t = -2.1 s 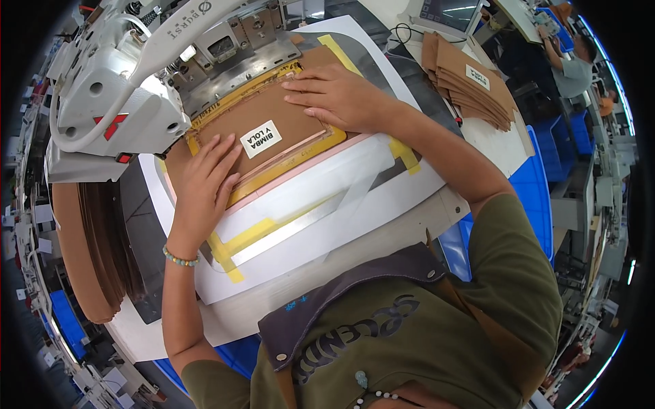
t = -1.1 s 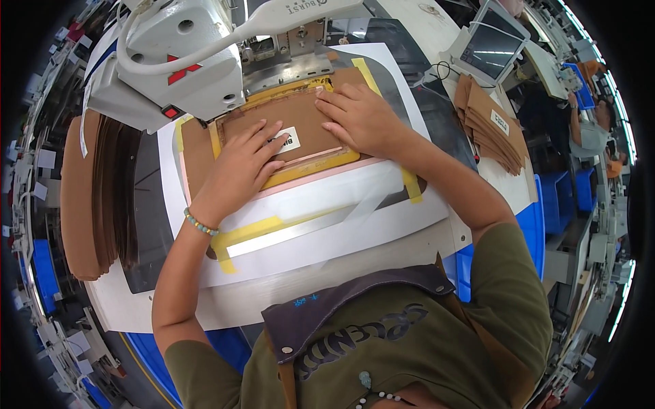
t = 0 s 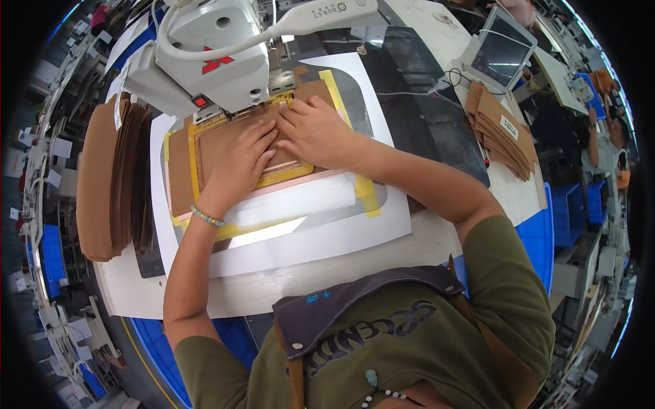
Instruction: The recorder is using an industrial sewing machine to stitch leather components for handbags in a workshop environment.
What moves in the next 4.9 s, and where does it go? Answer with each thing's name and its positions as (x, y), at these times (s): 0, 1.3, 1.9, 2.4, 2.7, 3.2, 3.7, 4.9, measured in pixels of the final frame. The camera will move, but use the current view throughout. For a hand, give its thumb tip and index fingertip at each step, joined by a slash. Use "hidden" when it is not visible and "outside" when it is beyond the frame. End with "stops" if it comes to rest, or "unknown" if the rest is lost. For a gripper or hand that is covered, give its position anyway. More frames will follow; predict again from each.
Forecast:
brown panel with labelled pocket: (246, 138) (248, 138) (239, 127) (243, 117) (241, 117) (230, 121) (234, 120) (183, 148)
left hand: (272, 155)/(275, 131) (261, 190)/(274, 159) (258, 174)/(268, 144) (246, 149)/(254, 124) (242, 142)/(246, 119) (177, 138)/(173, 126) (187, 114)/(177, 110) (152, 148)/(147, 139)
right hand: (283, 146)/(282, 124) (293, 171)/(290, 156) (291, 153)/(284, 136) (296, 129)/(290, 114) (295, 129)/(289, 116) (281, 170)/(266, 159) (282, 221)/(266, 208) (323, 192)/(325, 185)

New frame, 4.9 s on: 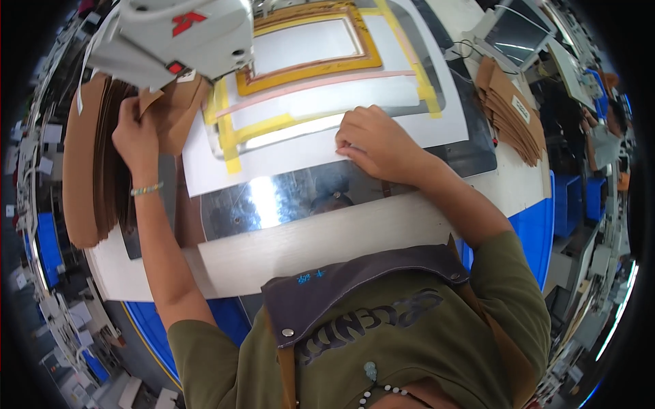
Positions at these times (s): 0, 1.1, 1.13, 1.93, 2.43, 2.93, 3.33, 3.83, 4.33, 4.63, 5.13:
brown panel with labelled pocket: (176, 110) (183, 322) (183, 323) (183, 323) hidden hidden hidden hidden hidden hidden hidden
translucent tape strip: hidden hidden hidden hidden hidden (320, 156) (317, 146) (341, 148) (293, 46) (292, 65) hidden
left hand: (140, 113)/(135, 104) (185, 342)/(177, 348) (185, 334)/(174, 337) (133, 328)/(129, 327) (296, 169)/(294, 137) (314, 154)/(307, 139) (318, 161)/(311, 137) (313, 160)/(320, 146) (227, 120)/(221, 106) (245, 132)/(233, 101) (247, 133)/(234, 98)
right hand: (342, 157)/(343, 149) (375, 110)/(365, 99) (374, 111)/(366, 100) (357, 162)/(361, 144) (356, 158)/(346, 136) (347, 162)/(333, 157) (347, 160)/(335, 152) (335, 157)/(329, 148) (304, 42)/(301, 43) (308, 65)/(306, 63) (308, 63)/(308, 63)

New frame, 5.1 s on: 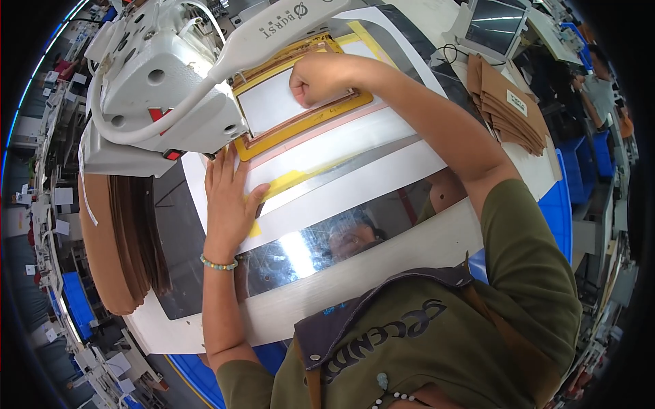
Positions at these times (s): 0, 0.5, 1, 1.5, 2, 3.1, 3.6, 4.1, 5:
plain brown panel: hidden hidden hidden hidden hidden (102, 232) (98, 220) (100, 210) (170, 240)
left hand: (265, 184)/(244, 151) (261, 182)/(244, 148) (260, 178)/(242, 147) (260, 177)/(243, 148) (261, 177)/(245, 150) (117, 207)/(105, 202) (102, 218)/(103, 214) (107, 216)/(110, 218) (207, 266)/(204, 248)
right hand: (310, 102)/(309, 101) (283, 121)/(285, 116) (336, 90)/(329, 85) (347, 91)/(334, 84) (357, 89)/(348, 95) (382, 382)/(337, 398) (355, 266)/(329, 266) (366, 231)/(354, 226) (285, 208)/(257, 206)

